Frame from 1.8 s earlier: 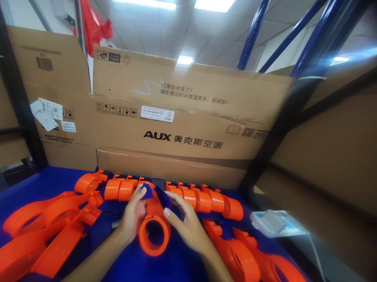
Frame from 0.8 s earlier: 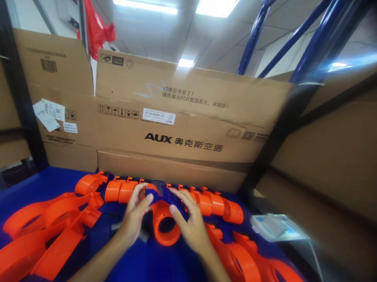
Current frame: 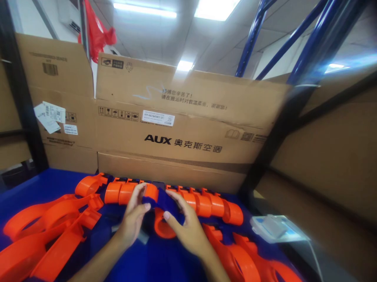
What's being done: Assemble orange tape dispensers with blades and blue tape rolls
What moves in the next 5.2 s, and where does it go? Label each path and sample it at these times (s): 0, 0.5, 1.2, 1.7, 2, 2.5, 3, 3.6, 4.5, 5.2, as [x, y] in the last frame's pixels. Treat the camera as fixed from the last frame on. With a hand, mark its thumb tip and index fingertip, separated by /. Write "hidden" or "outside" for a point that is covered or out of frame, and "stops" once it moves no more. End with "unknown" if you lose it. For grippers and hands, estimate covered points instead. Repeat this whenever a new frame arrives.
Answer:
orange tape dispenser: [159, 212] [157, 196] [156, 197] [167, 211] [165, 224] [157, 197] [174, 192] [153, 199] [112, 227] [89, 239]
orange tape dispenser: [62, 248] [62, 248] [62, 248] [62, 248] [62, 248] [62, 248] [62, 248] [61, 251] [37, 226] [113, 227]
blue plastic dispenser cover: [167, 203] [166, 207] [165, 207] [170, 201] [166, 199] [150, 189] [163, 172] [145, 177] hidden hidden
left hand: [148, 202]/[146, 185] [156, 198]/[149, 181] [155, 199]/[147, 186] [148, 199]/[149, 186] [153, 201]/[155, 194] [143, 185]/[145, 191] [156, 197]/[156, 194] outside/[82, 241] [49, 232]/[60, 200] [115, 248]/[127, 214]
right hand: [166, 212]/[168, 190] [165, 213]/[167, 191] [164, 214]/[166, 191] [173, 206]/[172, 190] [176, 200]/[166, 207] [167, 209]/[168, 196] [192, 193]/[187, 193] [166, 203]/[165, 205] [107, 233]/[106, 233] [144, 207]/[143, 202]

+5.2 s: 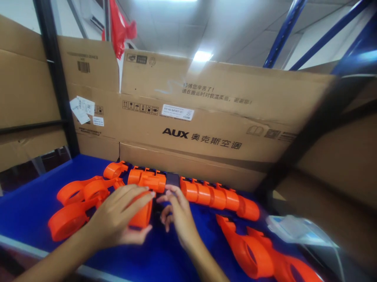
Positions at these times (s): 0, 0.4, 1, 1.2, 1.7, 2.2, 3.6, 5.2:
orange tape dispenser: [121, 212] [111, 215] stops
orange tape dispenser: [143, 204] [176, 209] [171, 198] [166, 199] [162, 199] [164, 209] [176, 220] hidden
silver metal blade: hidden hidden hidden hidden [174, 221] [193, 188] [193, 190] hidden
left hand: [143, 221]/[153, 195] [176, 199]/[173, 178] [171, 179]/[167, 168] [167, 178]/[164, 167] [164, 179]/[161, 170] [168, 180]/[165, 178] [179, 190]/[176, 183] unknown
right hand: [166, 192]/[163, 189] [182, 179]/[178, 180] [171, 214]/[168, 208] [165, 225]/[163, 213] [172, 221]/[174, 220] [193, 189]/[189, 190] [194, 191]/[191, 192] [172, 218]/[168, 214]

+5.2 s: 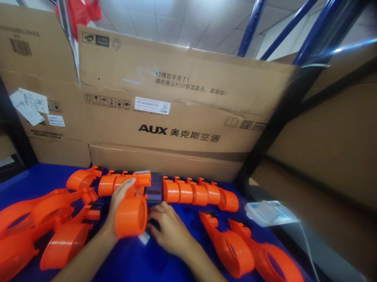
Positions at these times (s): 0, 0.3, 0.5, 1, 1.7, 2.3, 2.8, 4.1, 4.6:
orange tape dispenser: hidden hidden [141, 216] [154, 236] stops
silver metal blade: hidden hidden [148, 176] [160, 190] [157, 187] [159, 187] stops
black plastic blade guard: [153, 224] [161, 202] [174, 187] [161, 196] [157, 192] stops
right hand: [152, 224]/[146, 221] [163, 206]/[160, 199] [174, 192]/[174, 183] [170, 200]/[164, 192] [186, 195]/[182, 197] [186, 215]/[183, 220] [180, 224]/[183, 218] [168, 203]/[173, 209] [176, 200]/[176, 202]

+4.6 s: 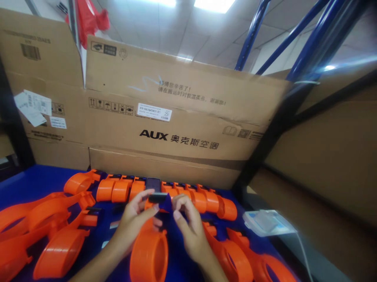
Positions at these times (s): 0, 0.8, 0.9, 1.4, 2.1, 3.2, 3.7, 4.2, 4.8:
orange tape dispenser: [150, 244] [154, 251] [154, 251] [150, 253] [139, 234] [152, 239] [167, 228] [165, 224] [153, 203]
blue plastic dispenser cover: [167, 204] [167, 208] [167, 208] [155, 200] [140, 190] [146, 193] [156, 202] [162, 205] [166, 211]
left hand: [159, 204]/[154, 190] [168, 217]/[169, 201] [168, 218]/[170, 202] [165, 217]/[167, 203] [139, 188]/[154, 188] [147, 194]/[160, 193] [157, 203]/[156, 190] [157, 206]/[154, 188] [158, 207]/[153, 186]
right hand: [175, 207]/[175, 209] [167, 209]/[168, 203] [166, 209]/[169, 203] [170, 203]/[167, 201] [169, 244]/[171, 232] [169, 205]/[165, 197] [174, 205]/[174, 191] [168, 210]/[168, 194] [162, 218]/[168, 193]

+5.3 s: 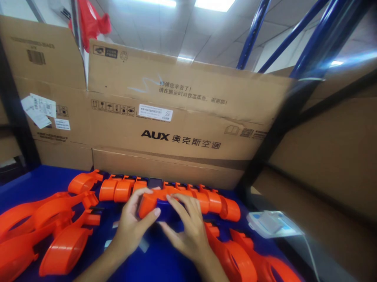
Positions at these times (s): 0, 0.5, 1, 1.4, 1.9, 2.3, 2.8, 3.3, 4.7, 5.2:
orange tape dispenser: [157, 201] [156, 201] [177, 212] [169, 209] [146, 227] [87, 235] [87, 254] [89, 247] [87, 242] [87, 242]
orange tape dispenser: [19, 255] [19, 255] [19, 255] [19, 255] [19, 255] [19, 255] [19, 255] [19, 255] [67, 231] [153, 221]
black plastic blade guard: hidden hidden [181, 181] [181, 177] [164, 192] [114, 196] hidden hidden hidden hidden
blue plastic dispenser cover: [167, 211] [166, 212] [190, 193] [176, 191] [156, 211] hidden hidden hidden hidden hidden
left hand: [158, 206]/[152, 192] [158, 205]/[151, 191] [167, 232]/[165, 195] [168, 233]/[164, 191] [140, 269]/[148, 225] [87, 259]/[92, 218] [90, 269]/[98, 238] [87, 266]/[98, 232] [75, 234]/[70, 218] [149, 204]/[149, 189]
right hand: [165, 218]/[167, 196] [164, 219]/[167, 195] [190, 202]/[181, 190] unknown

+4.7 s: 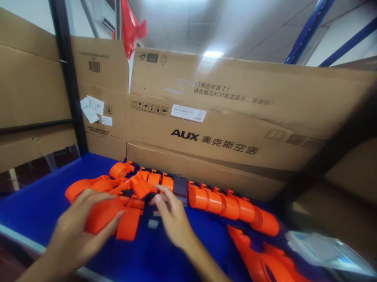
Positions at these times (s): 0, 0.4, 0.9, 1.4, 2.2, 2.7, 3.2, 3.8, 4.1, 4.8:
orange tape dispenser: [112, 208] [182, 215] [169, 207] [174, 215] [179, 224] [178, 229] [177, 229] [180, 228] [179, 227] [175, 232]
silver metal blade: hidden hidden hidden [188, 215] [191, 204] [198, 200] [204, 197] [204, 192] [204, 193] [199, 195]
left hand: [125, 211]/[123, 198] [183, 199]/[181, 186] [169, 183]/[169, 189] [176, 189]/[177, 192] [182, 195]/[184, 201] [184, 197]/[186, 201] [182, 193]/[186, 205] [183, 194]/[185, 203] [183, 193]/[184, 203] [183, 193]/[180, 211]
right hand: [158, 195]/[154, 188] [193, 182]/[189, 182] [184, 232]/[185, 230] [189, 215]/[188, 218] [196, 201]/[197, 206] [197, 203]/[195, 196] [209, 191]/[209, 194] [212, 190]/[214, 193] [212, 191]/[213, 195] [206, 194]/[209, 198]

